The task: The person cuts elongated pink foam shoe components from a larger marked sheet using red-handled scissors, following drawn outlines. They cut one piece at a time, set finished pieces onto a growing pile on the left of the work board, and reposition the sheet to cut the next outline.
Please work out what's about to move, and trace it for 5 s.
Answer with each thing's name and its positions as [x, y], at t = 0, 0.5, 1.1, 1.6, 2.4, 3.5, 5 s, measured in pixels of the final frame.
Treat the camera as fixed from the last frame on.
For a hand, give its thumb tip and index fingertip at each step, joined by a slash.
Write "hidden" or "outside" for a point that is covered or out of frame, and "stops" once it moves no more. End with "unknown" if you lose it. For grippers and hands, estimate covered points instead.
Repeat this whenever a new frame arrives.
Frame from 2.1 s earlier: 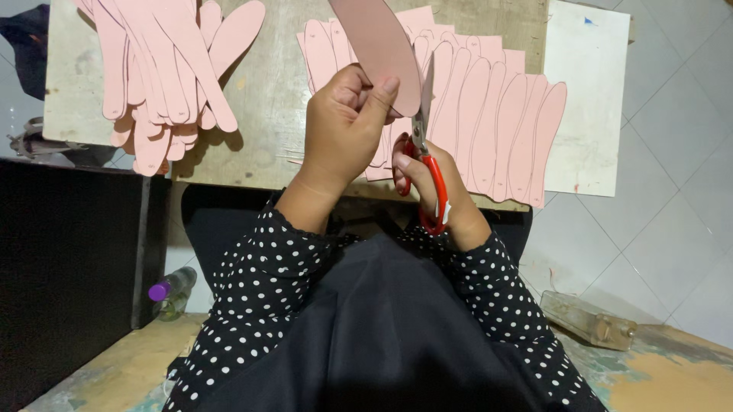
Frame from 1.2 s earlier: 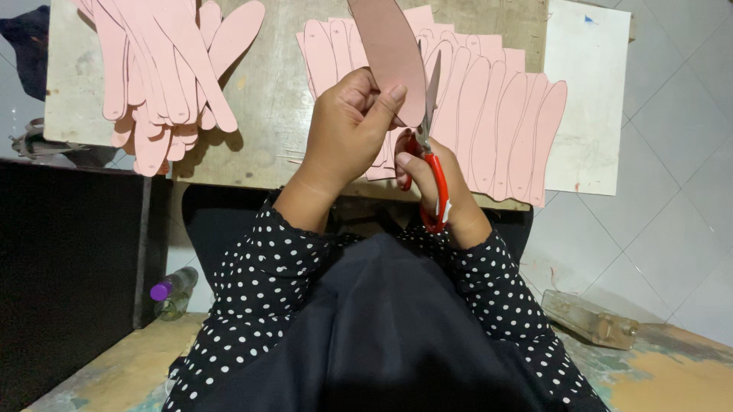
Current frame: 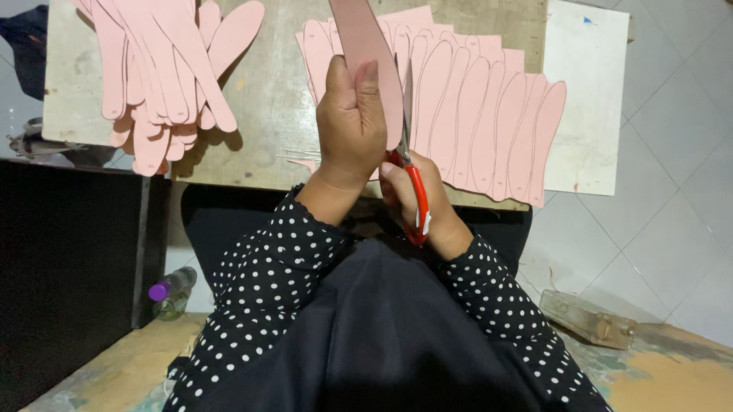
elongated pink foam piece: [362, 40] [369, 39] [380, 43] [385, 44] [394, 52] [362, 90] [391, 104]
left hand: [371, 66]/[369, 77] [376, 72]/[373, 80] [387, 79]/[382, 88] [390, 83]/[387, 91] [396, 90]/[396, 93] [354, 68]/[356, 97] [383, 80]/[378, 108]
right hand: [387, 166]/[384, 179] [390, 165]/[386, 174] [395, 162]/[390, 170] [401, 162]/[396, 172] [404, 162]/[397, 170] [380, 167]/[378, 183] [381, 162]/[376, 161]

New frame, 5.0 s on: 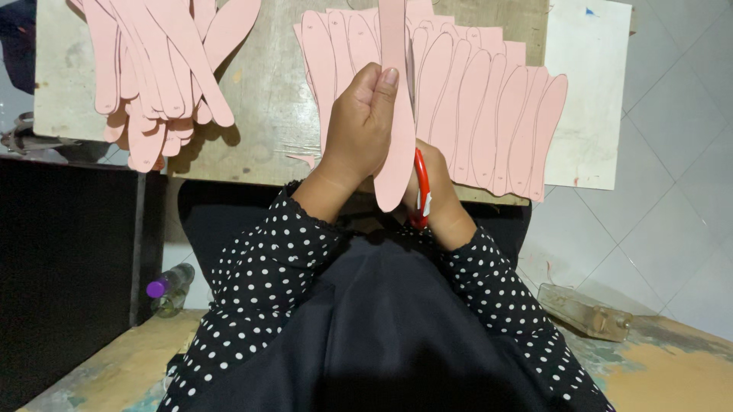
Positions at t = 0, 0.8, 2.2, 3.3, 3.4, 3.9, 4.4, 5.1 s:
red-handled scissors: [416, 143] [425, 154] [412, 113] [405, 109] [403, 108] [404, 139] [411, 135] [411, 137]
elongated pink foam piece: [400, 97] [409, 108] [406, 149] [411, 167] [411, 166] [396, 174] [404, 179] [380, 192]
left hand: [392, 72]/[386, 102] [399, 83]/[397, 111] [384, 73]/[385, 99] [376, 68]/[380, 93] [374, 67]/[378, 92] [376, 68]/[386, 88] [384, 73]/[390, 94] [394, 88]/[388, 112]
right hand: [388, 157]/[382, 156] [398, 153]/[393, 160] [391, 160]/[389, 164] [392, 150]/[382, 160] [388, 149]/[380, 160] [381, 164]/[379, 154] [387, 160]/[393, 168] [404, 157]/[401, 173]

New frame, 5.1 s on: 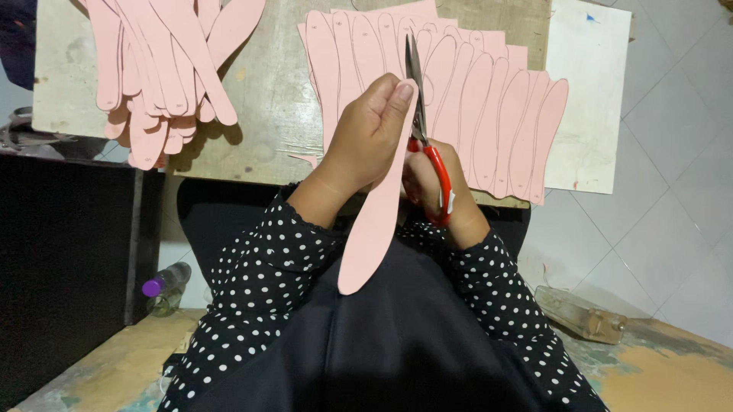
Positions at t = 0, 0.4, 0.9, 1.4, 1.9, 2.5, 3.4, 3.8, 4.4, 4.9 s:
red-handled scissors: [420, 137] [467, 112] [485, 122] [498, 123] [503, 128] [510, 129] [572, 143] [565, 136] [695, 136] [451, 168]
elongated pink foam piece: [386, 192] [407, 133] [175, 29] [203, 19] stops
pink foam sheet with drawn outlines: [481, 121] [481, 121] [481, 121] [481, 121] [481, 121] [488, 120] [524, 65] [568, 33] outside outside
left hand: [407, 88]/[399, 112] [351, 72]/[347, 66] [154, 44]/[133, 41] [411, 104]/[374, 75] [376, 89]/[326, 54] [433, 95]/[418, 66] [463, 70]/[464, 44] [455, 30]/outside [513, 65]/outside [412, 22]/outside
right hand: [413, 157]/[409, 173] [447, 118]/[441, 130] [461, 117]/[458, 133] [472, 121]/[469, 133] [475, 124]/[472, 136] [482, 122]/[477, 134] [546, 140]/[554, 149] [519, 132]/[524, 140] [582, 97]/[598, 109] [411, 195]/[415, 188]

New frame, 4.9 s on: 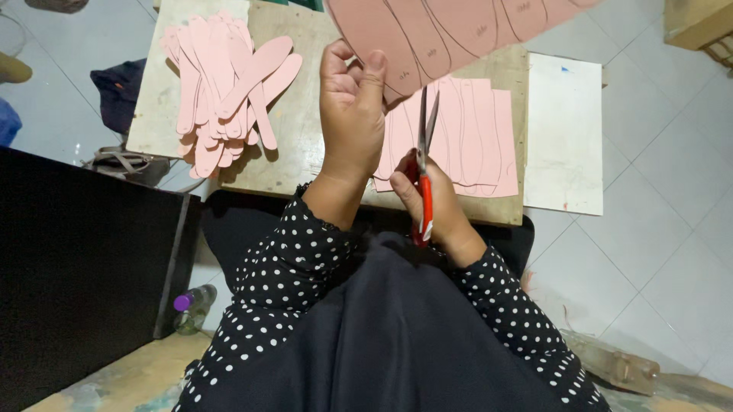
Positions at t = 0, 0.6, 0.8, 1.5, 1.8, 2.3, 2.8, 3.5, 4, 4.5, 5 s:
red-handled scissors: [421, 160] [431, 151] [435, 153] [441, 152] [439, 153] [436, 154] [413, 166] [419, 167] [414, 158] [419, 163] [419, 165]
pink foam sheet with drawn outlines: [458, 17] [497, 48] [501, 53] [509, 42] [522, 41] [526, 29] [500, 59] [493, 60] [502, 76] stops
left hand: [378, 56]/[374, 46] [401, 86]/[396, 78] [409, 91]/[404, 83] [410, 91]/[410, 76] [408, 91]/[408, 76] [404, 88]/[404, 81] [384, 84]/[385, 81] [389, 82]/[393, 81] [405, 92]/[397, 89] [407, 91]/[405, 94] [402, 91]/[404, 90]
right hand: [391, 177]/[398, 178] [403, 174]/[399, 155] [404, 172]/[402, 161] [432, 163]/[413, 174] [428, 164]/[417, 178] [418, 162]/[420, 185] [404, 173]/[393, 190] [404, 170]/[404, 195] [420, 164]/[394, 190] [415, 166]/[396, 192] [408, 165]/[401, 196]

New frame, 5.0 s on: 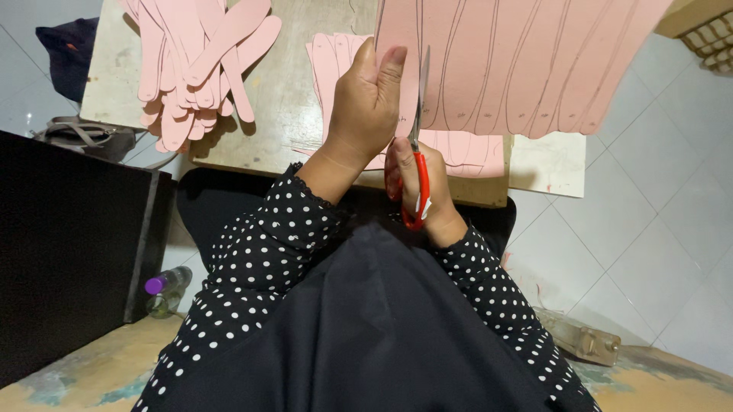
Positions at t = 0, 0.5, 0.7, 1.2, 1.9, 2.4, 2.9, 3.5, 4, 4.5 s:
red-handled scissors: [415, 140] [403, 142] [393, 136] [409, 135] [411, 141] [392, 148] stops
pink foam sheet with drawn outlines: [510, 48] [515, 46] [467, 50] [505, 59] [496, 59] [473, 49] [464, 72] [449, 52] [454, 58] [456, 65]
left hand: [401, 53]/[401, 54] [386, 39]/[376, 47] [393, 45]/[374, 53] [409, 51]/[391, 65] [394, 54]/[392, 69] [378, 40]/[365, 52] [381, 54]/[365, 79] [361, 42]/[351, 69] [367, 49]/[354, 75] [375, 55]/[360, 75]
right hand: [403, 139]/[393, 173] [386, 142]/[384, 168] [396, 147]/[370, 177] [394, 155]/[371, 158] [400, 156]/[390, 170] [378, 162]/[376, 177] [380, 171]/[364, 181] [386, 172]/[367, 184] [385, 172]/[371, 183] [383, 172]/[366, 177]

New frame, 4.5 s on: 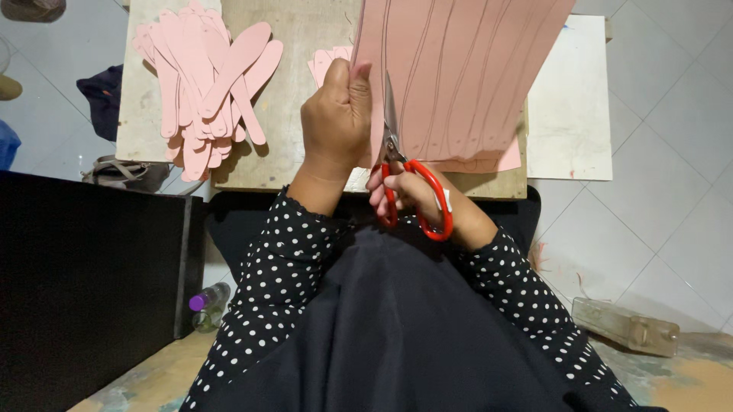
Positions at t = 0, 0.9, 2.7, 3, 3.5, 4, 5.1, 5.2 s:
red-handled scissors: [393, 150] [391, 158] [451, 89] [451, 89] [451, 89] [451, 89] [437, 102] [434, 103]
pink foam sheet with drawn outlines: [451, 63] [447, 66] [420, 97] stops
left hand: [367, 66]/[356, 87] [368, 74]/[361, 91] [286, 202]/outside [411, 207]/[418, 64] [436, 193]/[456, 74] [307, 100]/[289, 13] [378, 110]/[329, 86] [378, 113]/[332, 89]
right hand: [391, 178]/[375, 185] [387, 193]/[382, 196] unknown

